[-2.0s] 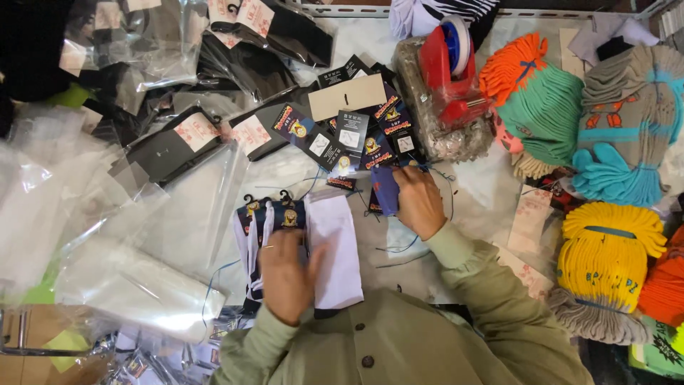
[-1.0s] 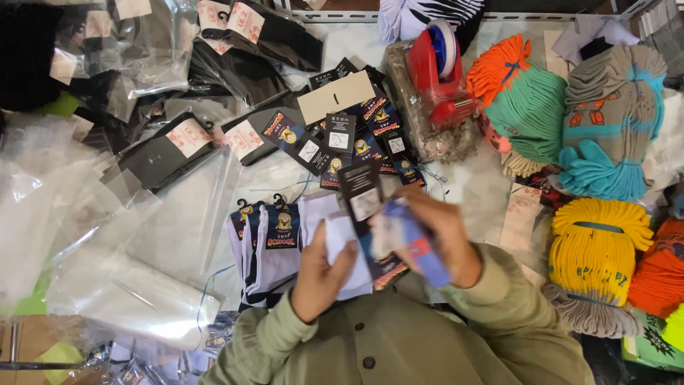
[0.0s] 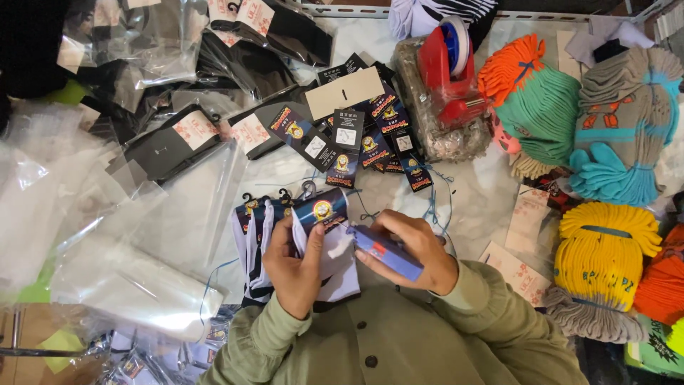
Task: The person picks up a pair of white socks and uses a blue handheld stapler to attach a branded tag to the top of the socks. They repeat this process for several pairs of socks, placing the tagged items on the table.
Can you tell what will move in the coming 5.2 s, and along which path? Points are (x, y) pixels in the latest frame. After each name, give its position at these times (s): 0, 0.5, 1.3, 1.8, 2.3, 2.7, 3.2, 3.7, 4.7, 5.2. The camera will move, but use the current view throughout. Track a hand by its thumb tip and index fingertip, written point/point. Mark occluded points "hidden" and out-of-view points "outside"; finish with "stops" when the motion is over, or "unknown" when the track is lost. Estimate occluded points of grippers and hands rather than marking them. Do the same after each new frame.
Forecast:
blue tagging gun: (385, 252) (381, 240) (381, 233) (432, 198) (383, 183) (396, 201) (408, 177) (410, 236) (419, 236) (382, 255)
pair of white socks: (329, 251) (330, 249) (339, 250) (259, 270) (255, 254) (245, 261) stops
pair of white socks: hidden hidden hidden (332, 247) (332, 247) (332, 247) (335, 245) (350, 253) (343, 262) (329, 247)
dark branded card tag: (322, 211) (339, 209) (328, 219) (246, 225) (243, 219) (235, 229) stops
dark branded card tag: hidden hidden hidden hidden hidden (372, 192) (390, 195) (368, 228) (358, 244) (320, 215)
left hand: (319, 227)/(308, 218) (344, 243)/(328, 217) (342, 243)/(339, 221) (247, 236)/(216, 208) (262, 243)/(258, 216) (334, 244)/(316, 232) (334, 245)/(320, 220) (354, 247)/(349, 219) (346, 252)/(339, 242) (320, 233)/(311, 242)
right hand: (360, 253)/(376, 238) (358, 237)/(369, 237) (355, 234)/(368, 254) (395, 215)/(407, 214) (386, 170)/(386, 171) (385, 211)/(384, 194) (391, 179)/(391, 170) (383, 227)/(390, 215) (382, 234)/(385, 214) (356, 254)/(369, 251)

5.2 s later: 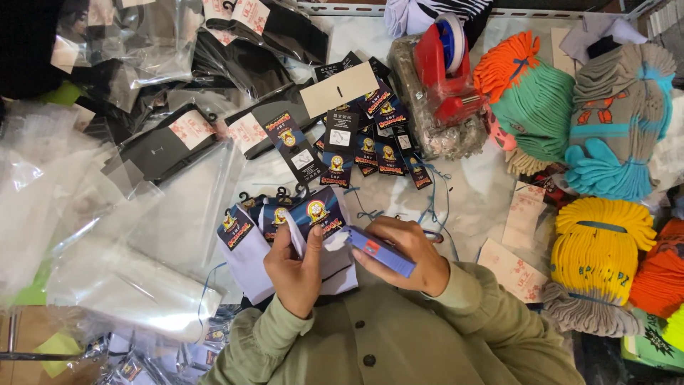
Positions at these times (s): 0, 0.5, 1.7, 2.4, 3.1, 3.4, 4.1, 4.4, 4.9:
blue tagging gun: (379, 251) (376, 258) (377, 238) (427, 198) (356, 149) (444, 130) (471, 204) (399, 233) (409, 236)
pair of white socks: (326, 244) (319, 245) (327, 246) (259, 264) (256, 249) stops
pair of white socks: hidden hidden hidden (330, 242) (330, 242) (331, 239) (342, 243) (354, 248) (340, 251)
dark branded card tag: (317, 213) (305, 217) (324, 221) (228, 222) (258, 209) stops
dark branded card tag: hidden hidden hidden (336, 148) (342, 159) (408, 155) (406, 199) (355, 226) (346, 237)
left hand: (317, 230)/(309, 239) (309, 232)/(305, 219) (336, 244)/(341, 224) (232, 234)/(205, 214) (331, 235)/(313, 220) (331, 236)/(319, 216) (342, 238)/(334, 219) (352, 247)/(354, 227) (352, 243)/(336, 217)
right hand: (354, 250)/(366, 247) (348, 253)/(359, 248) (356, 236)/(357, 261) (389, 223)/(389, 216) (357, 156)/(354, 137) (408, 141)/(414, 134) (416, 199)/(421, 188) (360, 241)/(372, 214) (368, 245)/(384, 212)

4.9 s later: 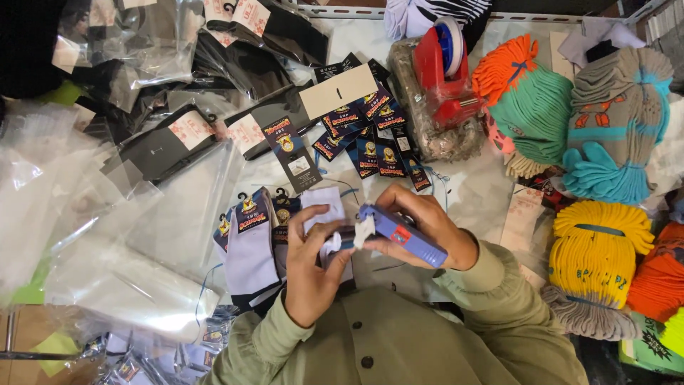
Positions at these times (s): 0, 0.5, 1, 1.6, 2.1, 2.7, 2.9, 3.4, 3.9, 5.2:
blue tagging gun: (406, 237) (374, 244) (370, 247) (364, 234) (439, 214) (370, 166) (369, 168) (368, 168) (398, 155) (380, 248)
pair of white socks: (338, 251) (322, 237) (319, 241) (308, 246) (286, 267) (251, 245) stops
dark branded card tag: (344, 237) (316, 209) (312, 219) (307, 224) (251, 231) (239, 214) stops
dark branded card tag: hidden hidden hidden hidden hidden hidden hidden hidden (383, 167) (322, 206)
left hand: (350, 243)/(334, 218) (323, 223)/(315, 215) (332, 243)/(330, 229) (353, 267)/(320, 226) (260, 251)/(251, 226) (296, 245)/(287, 232) (323, 233)/(301, 211) (328, 230)/(321, 217) (332, 238)/(322, 226) (318, 222)/(312, 215)
right hand: (366, 246)/(382, 213) (351, 241)/(362, 237) (342, 251)/(357, 247) (345, 233)/(355, 257) (405, 232)/(410, 231) (384, 164)/(383, 152) (384, 161)/(382, 157) (379, 149)/(380, 149) (382, 162)/(385, 151) (355, 249)/(368, 237)

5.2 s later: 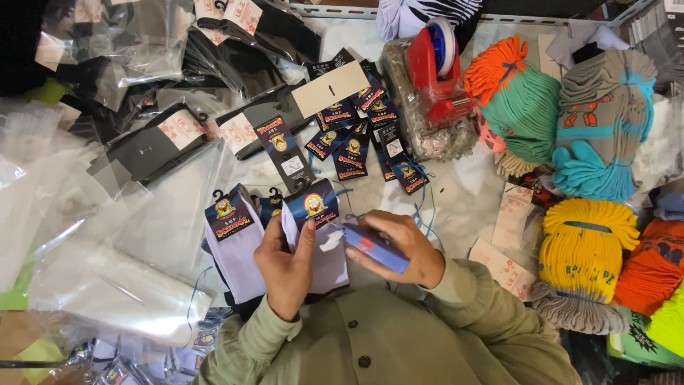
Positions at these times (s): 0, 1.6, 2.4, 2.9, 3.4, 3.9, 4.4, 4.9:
blue tagging gun: (373, 248) (418, 197) (317, 128) (413, 157) (425, 166) (382, 226) (399, 218) (365, 243)
pair of white socks: (318, 240) (247, 258) (203, 256) (208, 253) stops
pair of white socks: hidden (319, 242) (319, 242) (322, 240) (322, 243) (347, 251) (332, 245) (319, 239)
dark branded card tag: (314, 206) (230, 225) (215, 212) stops
dark branded card tag: (284, 153) (284, 153) (299, 137) (376, 156) (385, 157) (350, 228) (350, 232) (318, 207)
left hand: (310, 223)/(303, 216) (223, 240)/(196, 217) (269, 256)/(261, 218) (316, 236)/(313, 224) (319, 236)/(304, 222) (339, 244)/(344, 215) (339, 243)/(330, 220) (313, 222)/(308, 213)
right hand: (348, 249)/(360, 237) (388, 218)/(390, 221) (314, 123)/(306, 126) (380, 171)/(382, 158) (385, 176)/(389, 164) (352, 226)/(355, 208) (357, 230)/(373, 206) (345, 242)/(355, 238)

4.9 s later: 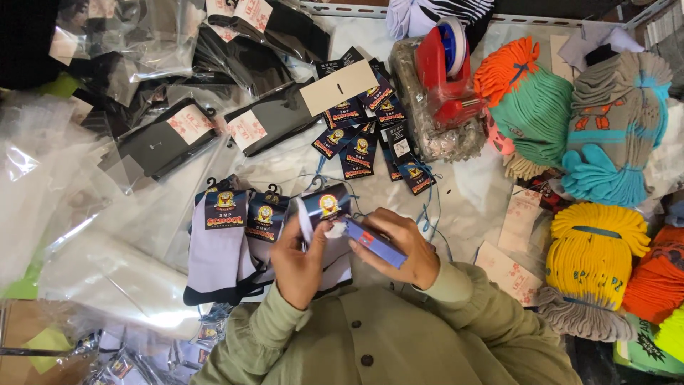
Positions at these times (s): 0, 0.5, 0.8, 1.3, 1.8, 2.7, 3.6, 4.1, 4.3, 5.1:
blue tagging gun: (373, 243) (371, 239) (367, 234) (367, 231) (416, 207) (363, 153) (395, 226) (409, 216) (410, 217) (374, 236)
pair of white socks: (327, 237) (323, 241) (319, 241) (320, 244) (287, 255) (218, 242) stops
pair of white socks: hidden hidden hidden hidden (330, 238) (329, 236) (355, 251) (351, 245) (342, 244) (333, 238)
dark branded card tag: (326, 205) (319, 212) (318, 214) (319, 213) (258, 208) (210, 202) stops
dark branded card tag: hidden hidden hidden hidden (361, 151) (348, 163) (362, 221) (369, 235) (366, 229) (336, 207)
left hand: (321, 220)/(316, 211) (336, 234)/(339, 225) (337, 237)/(333, 219) (365, 269)/(335, 229) (260, 239)/(223, 222) (325, 236)/(319, 230) (359, 245)/(358, 220) (356, 252)/(335, 226) (350, 240)/(344, 225) (333, 235)/(323, 220)
right hand: (353, 240)/(363, 237) (345, 244)/(353, 244) (352, 227)/(353, 260) (353, 223)/(356, 250) (386, 222)/(381, 221) (365, 166)/(367, 145) (367, 223)/(375, 197) (366, 231)/(379, 208) (368, 228)/(375, 207) (354, 233)/(363, 235)

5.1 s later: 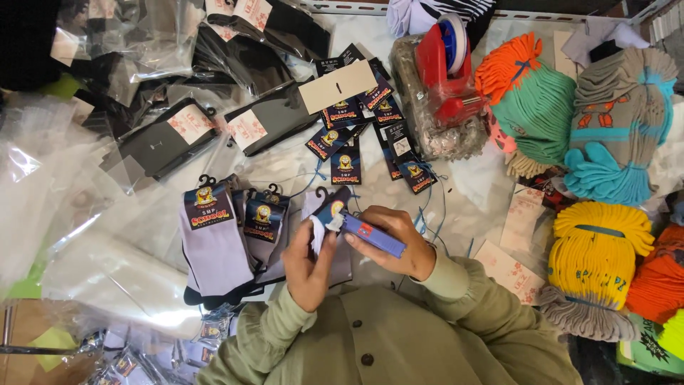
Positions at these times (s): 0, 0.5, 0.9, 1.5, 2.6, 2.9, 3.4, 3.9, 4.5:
blue tagging gun: (372, 235) (372, 233) (381, 231) (347, 162) (436, 146) (442, 160) (426, 204) (397, 209) (385, 239)
pair of white socks: (331, 237) (325, 239) (325, 240) (268, 236) (289, 222) (289, 222) (289, 222) (289, 222) hidden
pair of white socks: hidden hidden hidden (330, 237) (330, 237) (334, 238) (339, 239) (363, 247) (324, 225)
dark branded card tag: (333, 206) (321, 212) (322, 219) (263, 194) (303, 192) (303, 192) (303, 192) (303, 192) hidden
dark branded card tag: hidden hidden hidden hidden (405, 162) (408, 171) (385, 210) (361, 234) (315, 203)
left hand: (331, 235)/(321, 220) (334, 232)/(341, 216) (317, 237)/(301, 213) (275, 207)/(248, 180) (327, 234)/(316, 218) (330, 238)/(319, 224) (338, 221)/(332, 222) (357, 253)/(356, 227) (322, 216)/(314, 208)
right hand: (352, 233)/(361, 235) (352, 227)/(357, 250) (360, 250)/(381, 244) (357, 167)/(358, 155) (407, 154)/(410, 144) (410, 172)/(412, 161) (387, 206)/(386, 194) (364, 230)/(370, 195) (363, 238)/(370, 227)

